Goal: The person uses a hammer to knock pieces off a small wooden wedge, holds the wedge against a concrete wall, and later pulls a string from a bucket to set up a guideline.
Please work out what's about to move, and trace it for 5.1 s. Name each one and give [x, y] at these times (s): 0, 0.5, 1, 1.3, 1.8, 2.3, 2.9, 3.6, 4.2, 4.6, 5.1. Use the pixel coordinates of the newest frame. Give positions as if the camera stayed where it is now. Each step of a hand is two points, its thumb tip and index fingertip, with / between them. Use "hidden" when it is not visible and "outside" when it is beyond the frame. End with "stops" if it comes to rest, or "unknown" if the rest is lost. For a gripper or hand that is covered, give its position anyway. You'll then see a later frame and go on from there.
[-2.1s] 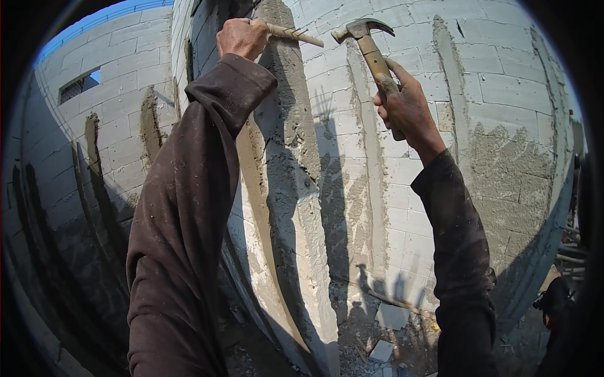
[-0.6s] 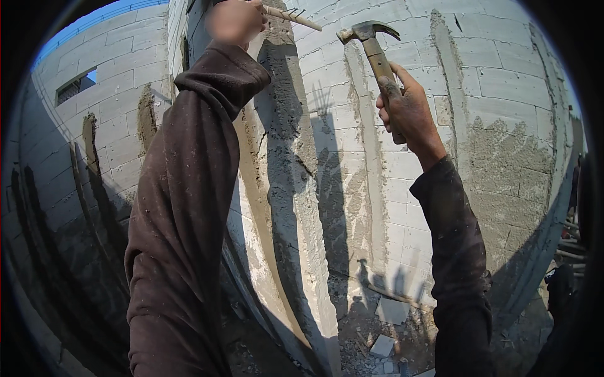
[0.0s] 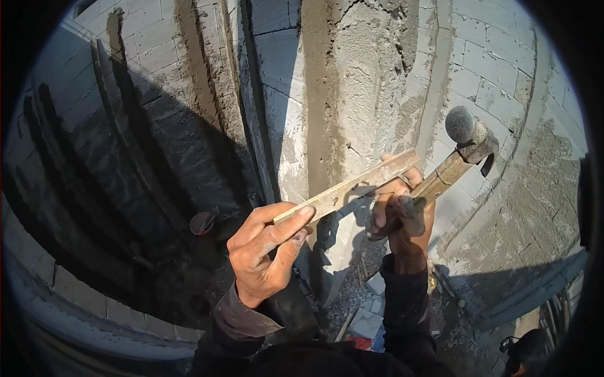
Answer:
claw hammer with wooden handle: [449, 172] [233, 256] [220, 341] [218, 327] [196, 320] [185, 323] [179, 322] [172, 326] [187, 332] [193, 334] [193, 328]
small wooden strip with nails: [345, 188] [207, 291] [159, 309] [149, 310] [145, 307] [146, 319] [143, 317] [140, 310] [143, 316] [142, 315] [131, 315]
left hand: [298, 231]/[303, 211] [190, 316]/[201, 299] [157, 328]/[158, 314] [151, 330]/[148, 315] [147, 333]/[144, 318] [147, 338]/[146, 325] [155, 344]/[151, 329] [149, 334]/[152, 328] [155, 340]/[155, 332] [151, 337]/[150, 328] [140, 339]/[138, 328]
right hand: [397, 189]/[388, 161] [216, 284]/[225, 281] [216, 348]/[207, 333] [217, 344]/[207, 329] [208, 337]/[194, 321] [188, 341]/[180, 324] [187, 340]/[176, 324] [179, 343]/[176, 322] [178, 352]/[183, 333] [186, 359]/[188, 337] [189, 347]/[193, 329]

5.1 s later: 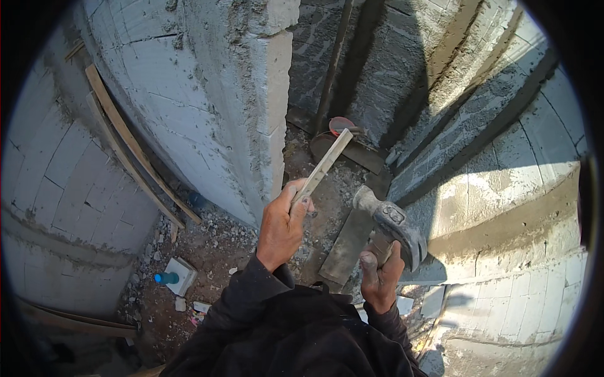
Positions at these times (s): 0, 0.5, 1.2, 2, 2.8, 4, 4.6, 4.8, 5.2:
claw hammer with wooden handle: [384, 240] [404, 274] [379, 231] [363, 219] [335, 220] [383, 138] [401, 90] [402, 89] [417, 75]
small wooden strip with nails: [323, 167] [319, 172] [319, 178] [310, 187] [287, 194] [318, 166] [325, 112] [321, 109] [332, 82]
left hand: [305, 198]/[310, 184] [306, 199]/[309, 183] [304, 203]/[311, 190] [298, 206]/[300, 192] [276, 214]/[284, 204] [278, 197]/[292, 170] [294, 125]/[270, 95] [284, 101]/[270, 92] [293, 75]/[281, 73]
right hand: [360, 253]/[373, 238] [364, 267]/[366, 257] [359, 244]/[371, 228] [354, 243]/[348, 235] [328, 240]/[339, 220] [346, 149]/[344, 136] [347, 97]/[349, 86] [348, 93]/[350, 85] [361, 71]/[363, 63]

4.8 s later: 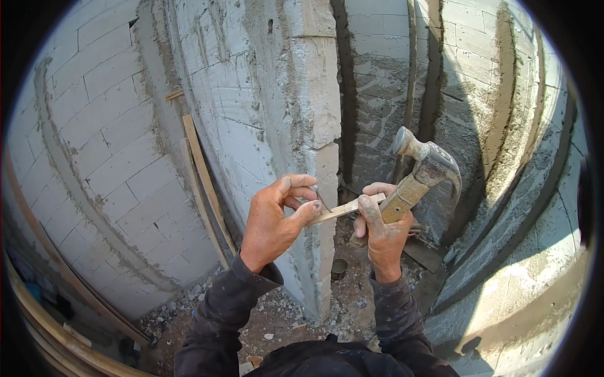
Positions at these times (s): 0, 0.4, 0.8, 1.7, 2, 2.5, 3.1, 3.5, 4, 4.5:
claw hammer with wooden handle: [409, 192] [419, 179] [422, 149] [416, 124] [411, 102] [402, 71] [414, 68] [423, 51] [394, 2] outside
small wooden strip with nails: [344, 208] [351, 190] [347, 149] [329, 16] outside outside outside outside stops
left hand: [319, 201]/[313, 193] [325, 184]/[318, 182] [307, 154]/[310, 141] [286, 33]/[286, 14] outside outside outside outside outside outside
right hand: [365, 198]/[369, 191] [372, 181]/[377, 174] [395, 144]/[392, 143] [415, 137]/[408, 120] [408, 117]/[409, 95] [398, 83]/[404, 61] [411, 80]/[421, 56] [418, 65]/[427, 40] [384, 11]/outside outside

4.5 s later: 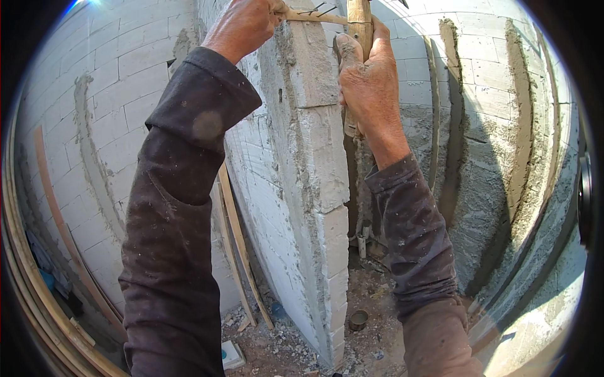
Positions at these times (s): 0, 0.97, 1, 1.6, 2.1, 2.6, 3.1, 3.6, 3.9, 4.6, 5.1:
claw hammer with wooden handle: [359, 33] [351, 58] [349, 58] [357, 38] [365, 27] [358, 28] [349, 43] [363, 30] [341, 44] [389, 35] [399, 40]
left hand: [285, 15]/[279, 19] [281, 15]/[285, 13] [281, 16]/[284, 14] [282, 17]/[276, 22] [283, 18]/[283, 19] [277, 17]/[275, 15] [284, 13]/[280, 12] [286, 17]/[282, 16] [276, 15]/[279, 20] [281, 14]/[267, 26] [281, 26]/[280, 25]
right hand: [348, 50]/[366, 28] [337, 61]/[338, 60] [334, 60]/[335, 59] [345, 59]/[363, 28] [346, 46]/[363, 9] [351, 46]/[367, 17] [340, 51]/[355, 49] [347, 46]/[362, 46] [334, 54]/[351, 52] [376, 50]/[386, 55] [374, 47]/[384, 51]

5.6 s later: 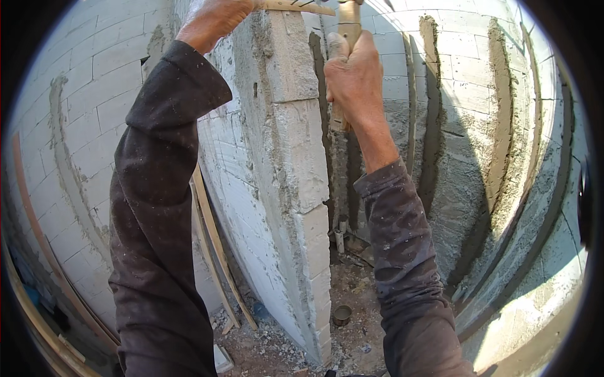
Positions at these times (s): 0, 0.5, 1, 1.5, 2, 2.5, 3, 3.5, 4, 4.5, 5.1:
claw hammer with wooden handle: [349, 30] [357, 34] [380, 42] [335, 33] [344, 24] [385, 28] [317, 35] [342, 20] [327, 28] [337, 31] [420, 256]
left hand: [260, 11]/[269, 5] [250, 14]/[250, 17] [249, 17]/[246, 16] [253, 7]/[246, 16] [252, 6]/[248, 13] [249, 7]/[248, 12] [252, 7]/[247, 16] [247, 10]/[245, 15] [248, 9]/[246, 13] [256, 9]/[260, 11] [248, 162]/[223, 132]
right hand: [341, 38]/[351, 42] [341, 44]/[351, 51] [348, 44]/[357, 50] [343, 35]/[351, 44] [332, 34]/[334, 43] [334, 35]/[347, 36] [307, 41]/[322, 47] [319, 35]/[329, 42] [312, 40]/[327, 45] [316, 45]/[328, 48] [396, 259]/[398, 247]

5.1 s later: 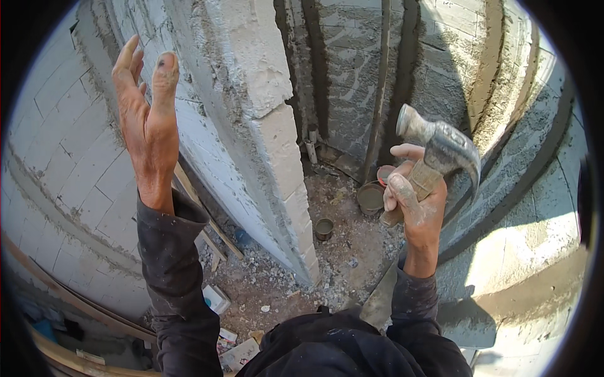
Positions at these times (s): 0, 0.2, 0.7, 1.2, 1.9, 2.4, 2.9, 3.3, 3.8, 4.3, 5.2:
claw hammer with wooden handle: [427, 173] [393, 249] [390, 352] [403, 312] [408, 223] [410, 212] [410, 200] hidden hidden hidden [396, 180]
left hand: [169, 62]/[139, 42] [211, 150]/[185, 128] [225, 170]/[198, 159] [196, 196]/[180, 191] [197, 313]/[191, 317] [220, 349]/[217, 351] [385, 289]/[382, 291] [369, 270]/[370, 273] [380, 274]/[378, 275] [353, 278]/[352, 283] [345, 251]/[343, 253]
right hand: [395, 176]/[396, 159] [380, 256]/[383, 250] [378, 360]/[379, 361] [394, 317]/[394, 321] [408, 229]/[408, 230] [409, 214]/[408, 217] [414, 202]/[414, 203] [411, 197]/[411, 195] [401, 188]/[400, 186] [409, 204]/[409, 203] [399, 181]/[399, 180]

